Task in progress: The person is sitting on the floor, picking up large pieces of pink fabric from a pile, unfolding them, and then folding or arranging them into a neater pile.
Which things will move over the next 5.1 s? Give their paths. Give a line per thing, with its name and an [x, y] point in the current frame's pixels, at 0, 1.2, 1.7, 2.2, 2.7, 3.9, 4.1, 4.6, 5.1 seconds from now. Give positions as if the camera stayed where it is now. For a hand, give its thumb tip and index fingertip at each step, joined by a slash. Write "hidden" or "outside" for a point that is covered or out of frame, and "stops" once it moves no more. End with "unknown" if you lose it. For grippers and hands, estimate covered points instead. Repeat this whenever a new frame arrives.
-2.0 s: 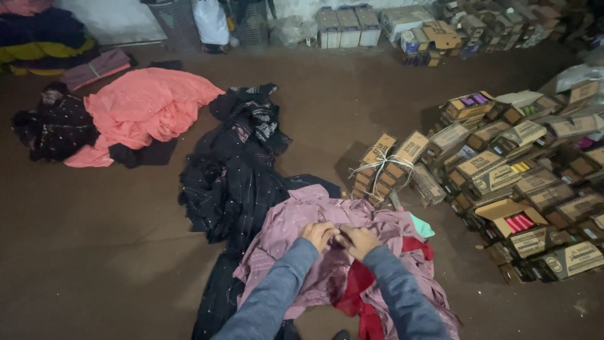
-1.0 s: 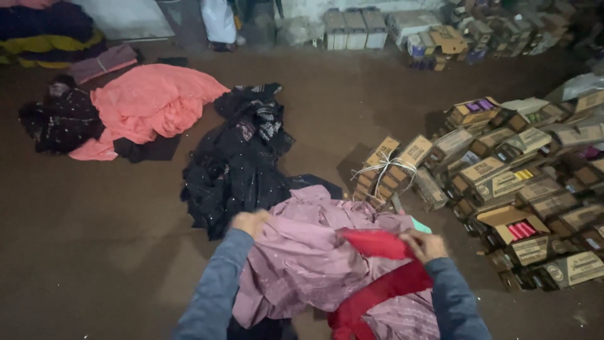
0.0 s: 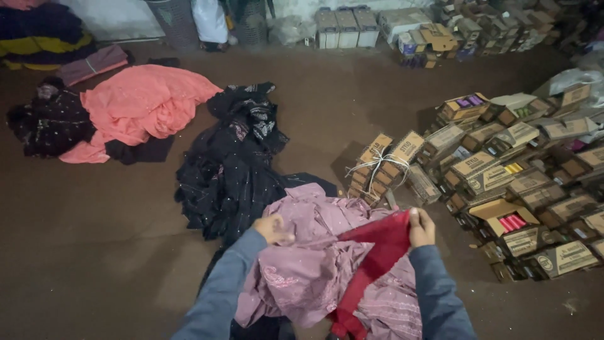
left hand: [293, 239]/[283, 227] [294, 244]/[300, 234] [307, 222]/[309, 218] [307, 226]/[308, 225] [321, 227]/[317, 225] [333, 242]/[329, 241] [331, 233]/[330, 238] [335, 248]/[335, 245] [257, 208]/[250, 211]
right hand: [413, 208]/[409, 210] [373, 236]/[375, 231] [367, 229]/[372, 231] [364, 226]/[367, 226] [359, 227]/[356, 225] [331, 250]/[333, 248] [337, 244]/[334, 245] [338, 241]/[341, 243] [408, 235]/[418, 240]

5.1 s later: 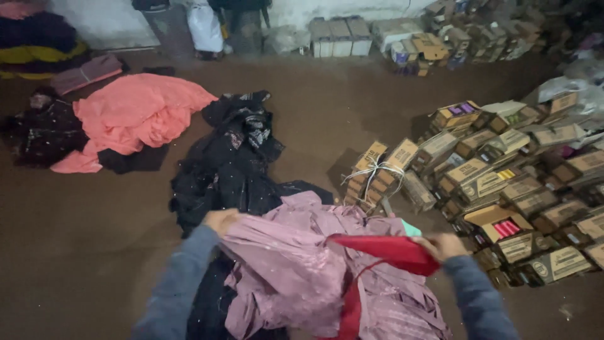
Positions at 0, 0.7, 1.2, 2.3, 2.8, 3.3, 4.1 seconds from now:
left hand: [252, 213]/[246, 216] [247, 214]/[248, 214] [306, 238]/[299, 228] [322, 251]/[315, 249] [314, 237]/[315, 239] [322, 251]/[323, 248] [329, 237]/[327, 242]
right hand: [405, 237]/[415, 242] [411, 221]/[418, 220] [386, 214]/[387, 212] [356, 241]/[348, 236] [345, 243]/[343, 239] [347, 247]/[339, 244] [332, 244]/[332, 244]

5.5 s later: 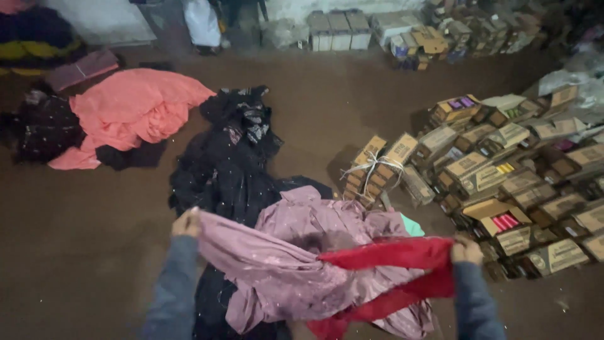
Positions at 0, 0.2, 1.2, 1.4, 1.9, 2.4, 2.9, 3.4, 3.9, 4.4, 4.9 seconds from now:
left hand: [201, 209]/[199, 209] [235, 203]/[234, 203] [277, 229]/[277, 231] [283, 222]/[282, 220] [308, 252]/[302, 247] [307, 235]/[305, 240] [321, 258]/[311, 252] [313, 247]/[311, 245] [330, 252]/[322, 250] [330, 249]/[326, 249] [333, 258]/[335, 246]
right hand: [460, 248]/[455, 240] [427, 225]/[425, 219] [377, 266]/[375, 255] [370, 245]/[371, 242] [372, 225]/[370, 218] [368, 233]/[361, 233] [357, 239]/[358, 238] [356, 233]/[347, 231] [345, 252]/[341, 252] [336, 256]/[332, 252] [333, 253]/[339, 252]

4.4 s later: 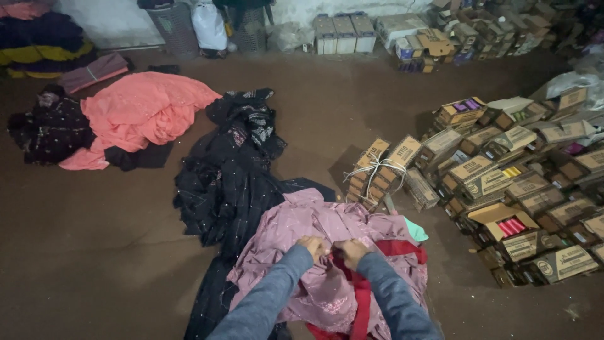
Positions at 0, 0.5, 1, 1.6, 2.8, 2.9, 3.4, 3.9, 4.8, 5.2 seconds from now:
left hand: [330, 249]/[326, 249] [333, 258]/[335, 246] [254, 215]/[255, 212] [217, 202]/[220, 205] [274, 222]/[274, 221] [272, 217]/[270, 218] [301, 243]/[299, 237] [299, 222]/[298, 228] [326, 255]/[329, 251] [333, 251]/[333, 249]
right hand: [336, 257]/[332, 252] [333, 253]/[339, 252] [417, 224]/[427, 233] [429, 214]/[439, 228] [394, 222]/[383, 213] [391, 219]/[387, 216] [384, 220]/[388, 220] [384, 233]/[383, 229] [363, 256]/[355, 249] [347, 255]/[346, 251]

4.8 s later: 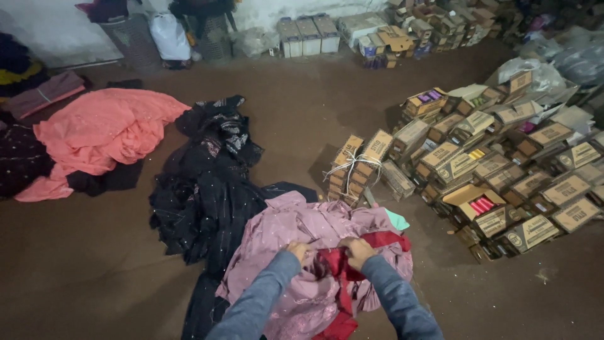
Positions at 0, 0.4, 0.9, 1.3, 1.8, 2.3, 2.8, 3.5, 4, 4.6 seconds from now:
left hand: [311, 256]/[314, 252] [317, 251]/[317, 249] [315, 249]/[316, 249] [318, 251]/[320, 246] [268, 231]/[269, 233] [227, 234]/[229, 238] [234, 225]/[234, 226] [289, 255]/[279, 232] [283, 245]/[282, 244] [309, 250]/[308, 244]
right hand: [346, 252]/[338, 246] [331, 253]/[329, 249] [326, 254]/[323, 250] [320, 251]/[323, 253] [369, 230]/[368, 228] [393, 228]/[397, 228] [391, 213]/[395, 213] [363, 236]/[367, 229] [356, 214]/[360, 218] [336, 257]/[336, 252]

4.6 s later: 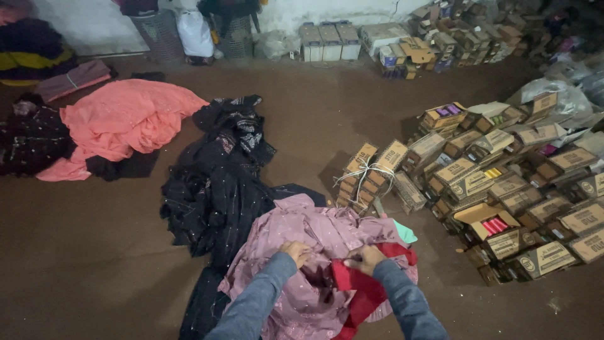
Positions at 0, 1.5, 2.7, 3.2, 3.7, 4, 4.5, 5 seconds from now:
left hand: [316, 254]/[315, 248] [292, 231]/[297, 229] [271, 232]/[266, 225] [270, 226]/[269, 230] [294, 234]/[289, 226] [294, 249]/[295, 241] [306, 234]/[309, 236] [316, 246]/[314, 246]
right hand: [343, 263]/[343, 258] [357, 239]/[359, 240] [392, 215]/[402, 219] [360, 254]/[361, 243] [357, 237]/[351, 235] [349, 244]/[352, 241] [344, 245]/[335, 241] [330, 251]/[330, 249]

